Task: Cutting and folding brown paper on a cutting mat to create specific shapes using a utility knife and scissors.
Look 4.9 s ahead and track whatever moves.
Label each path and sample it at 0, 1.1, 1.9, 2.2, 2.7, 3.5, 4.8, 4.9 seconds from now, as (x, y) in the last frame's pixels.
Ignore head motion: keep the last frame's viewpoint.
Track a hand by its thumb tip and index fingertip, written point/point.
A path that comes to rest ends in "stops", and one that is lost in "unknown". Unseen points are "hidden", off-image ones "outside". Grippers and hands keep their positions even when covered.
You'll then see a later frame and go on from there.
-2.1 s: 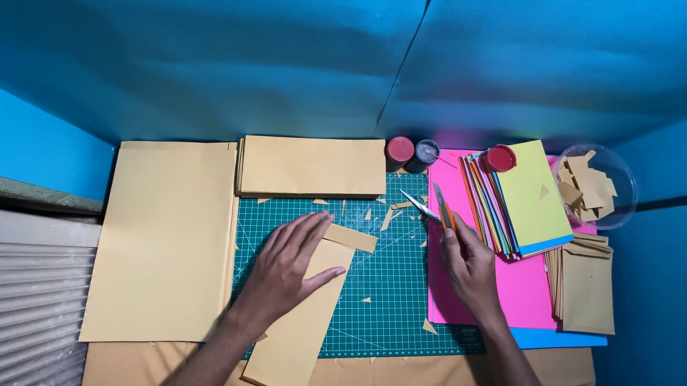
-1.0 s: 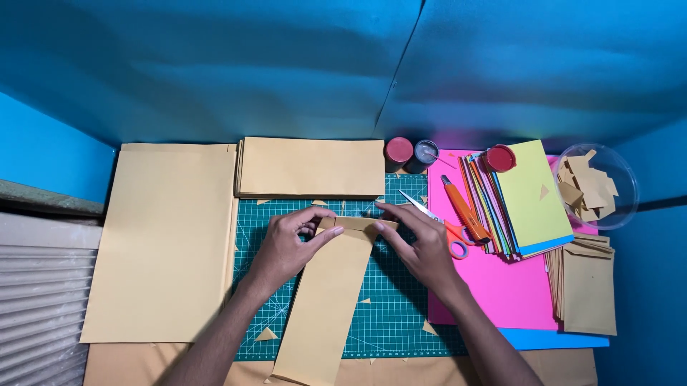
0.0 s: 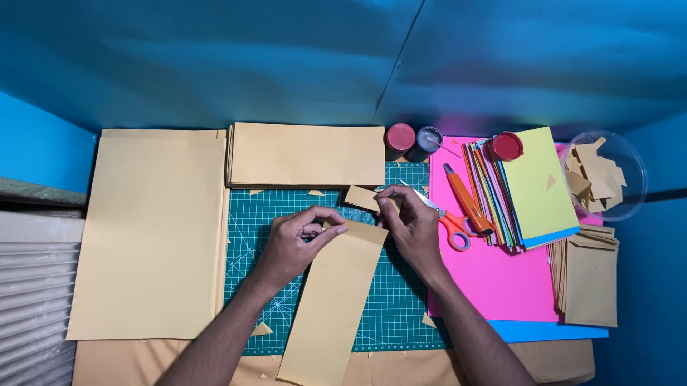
long brown paper envelope: (334, 306) (338, 313) (341, 266) (324, 234) (335, 199) (332, 193) (322, 183) (310, 175)
left hand: (341, 229)/(342, 219) (351, 245)/(354, 229) (310, 207)/(305, 193) (270, 188)/(259, 183) (350, 248)/(329, 203) (348, 246)/(335, 222) (341, 231)/(321, 208) (335, 223)/(312, 201)
right hand: (384, 201)/(380, 192) (379, 201)/(376, 191) (362, 218)/(351, 223) (353, 233)/(353, 239) (373, 215)/(367, 225) (380, 201)/(367, 205) (386, 201)/(367, 219) (389, 210)/(375, 228)

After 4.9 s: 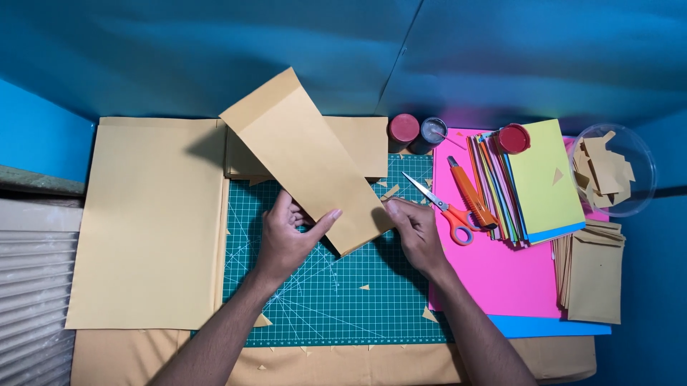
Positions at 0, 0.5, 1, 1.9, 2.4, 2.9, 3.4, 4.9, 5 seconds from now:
long brown paper envelope: (311, 166) (306, 146) (322, 141) (354, 126) (321, 131) (317, 139) (311, 136) (267, 131) (270, 131)
orange-handled scissors: (444, 208) (444, 208) (444, 208) (444, 208) (444, 208) (444, 210) (443, 211) (363, 249) (363, 248)
left hand: (336, 215)/(313, 193) (351, 239)/(332, 208) (347, 230)/(323, 188) (325, 213)/(320, 196) (343, 228)/(348, 208) (342, 230)/(343, 202) (339, 230)/(340, 204) (341, 228)/(325, 205) (342, 229)/(327, 205)
right hand: (391, 203)/(377, 221) (372, 212)/(366, 216) (355, 222)/(360, 234) (371, 210)/(369, 222) (391, 201)/(378, 193) (452, 222)/(451, 212) (466, 239)/(466, 214) (350, 280)/(346, 266) (350, 277)/(345, 263)

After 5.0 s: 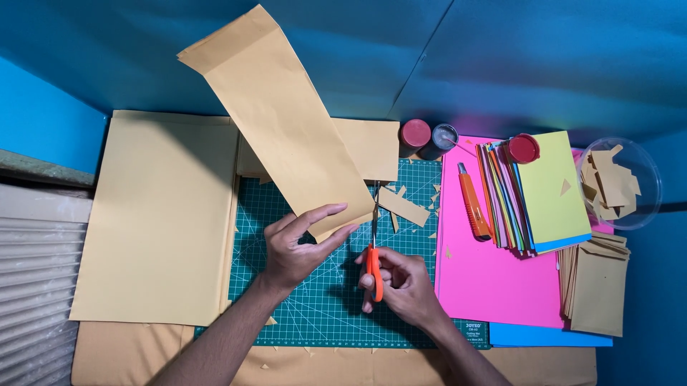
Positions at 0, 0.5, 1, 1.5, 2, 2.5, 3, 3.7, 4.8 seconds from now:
long brown paper envelope: (287, 130) (288, 132) (289, 132) (290, 132) (291, 128) (307, 135) (336, 157) (340, 162) (343, 166)
orange-handled scissors: (372, 249) (378, 245) (378, 246) (379, 247) (407, 238) (404, 290) (374, 292) stops
left hand: (353, 230)/(340, 205) (354, 232)/(340, 206) (355, 234)/(341, 206) (354, 233)/(342, 206) (348, 232)/(346, 203) (343, 261)/(348, 215) (341, 281)/(358, 227) (340, 285)/(359, 232) (339, 284)/(361, 233)
right hand: (360, 277)/(354, 264) (366, 278)/(359, 262) (367, 278)/(360, 264) (365, 280)/(360, 266) (399, 267)/(384, 254) (402, 322)/(397, 310) (382, 328)/(368, 315) (380, 328)/(364, 312) (379, 325)/(361, 312)

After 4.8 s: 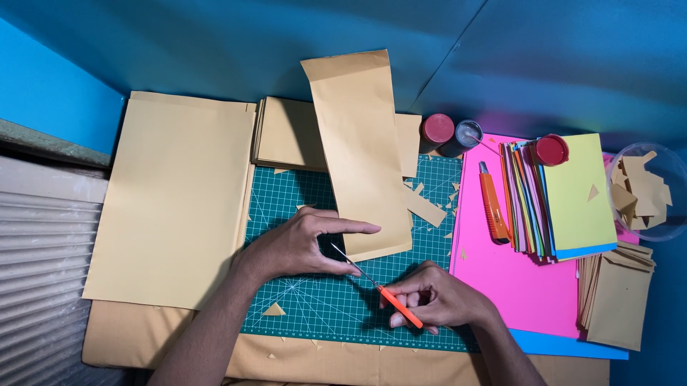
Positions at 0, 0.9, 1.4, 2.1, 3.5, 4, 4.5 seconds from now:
long brown paper envelope: (362, 159) (359, 157) (368, 164) (387, 217) (374, 165) (359, 152) (342, 141)
orange-handled scissors: (382, 289) (410, 306) (468, 241) hidden (471, 241) (465, 237) (473, 245)
left hand: (352, 280)/(377, 229) (354, 283)/(373, 228) (358, 251)/(375, 203) (344, 275)/(370, 274) (359, 232)/(353, 190) (366, 249)/(373, 210) (366, 241)/(368, 204)
right hand: (390, 324)/(372, 310) (416, 334)/(396, 308) (464, 270)/(473, 244) (437, 193)/(466, 162) (397, 233)/(401, 219) (466, 259)/(471, 234) (472, 276)/(484, 235)

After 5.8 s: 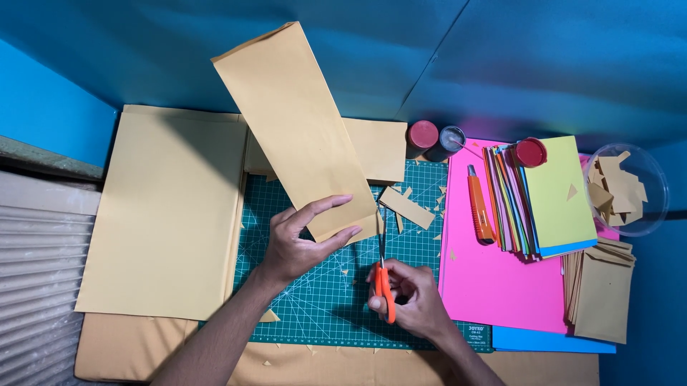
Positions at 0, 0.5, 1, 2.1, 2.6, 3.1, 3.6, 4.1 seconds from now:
long brown paper envelope: (304, 137) (308, 138) (306, 138) (305, 138) (306, 138) (310, 136) (334, 158) (345, 167)
orange-handled scissors: (382, 268) (381, 264) (381, 267) (381, 267) (380, 267) (403, 264) (389, 309) (370, 307)
left hand: (356, 235)/(345, 199) (359, 239)/(349, 203) (358, 239)/(348, 202) (359, 239)/(348, 203) (359, 240)/(349, 203) (359, 249)/(353, 202) (349, 299)/(365, 205) (345, 305)/(368, 214)
right hand: (367, 303)/(367, 284) (361, 297)/(366, 281) (364, 299)/(365, 283) (361, 298)/(367, 284) (358, 300)/(365, 284) (384, 293)/(387, 281) (386, 356)/(389, 331) (370, 352)/(380, 332)

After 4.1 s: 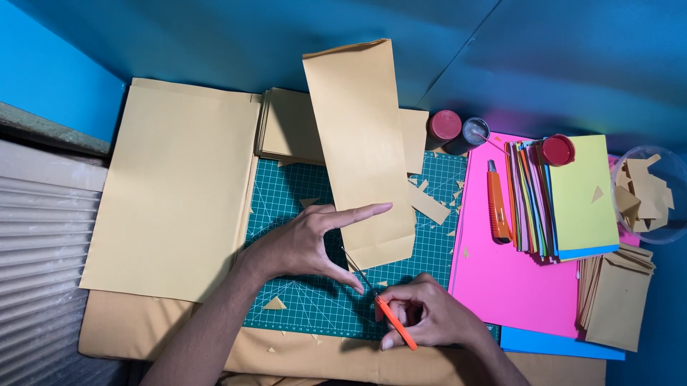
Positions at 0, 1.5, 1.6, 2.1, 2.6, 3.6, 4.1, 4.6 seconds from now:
long brown paper envelope: (363, 155) (366, 158) (366, 157) (368, 159) (365, 157) (390, 191) (403, 238) (382, 270)
orange-handled scissors: (380, 301) (378, 300) (378, 299) (379, 300) (412, 319) (488, 244) stops
left hand: (355, 299)/(384, 207) (356, 297)/(385, 208) (356, 297)/(386, 208) (358, 294)/(386, 208) (351, 304)/(384, 206) (382, 259)/(407, 240) (399, 265)/(412, 229) (370, 215)/(357, 166)
right hand: (378, 348)/(388, 328) (375, 345)/(393, 328) (374, 344)/(393, 328) (376, 345)/(391, 330) (407, 368)/(411, 339) (480, 242)/(490, 229) (437, 205)/(455, 173) (417, 218)/(419, 193)

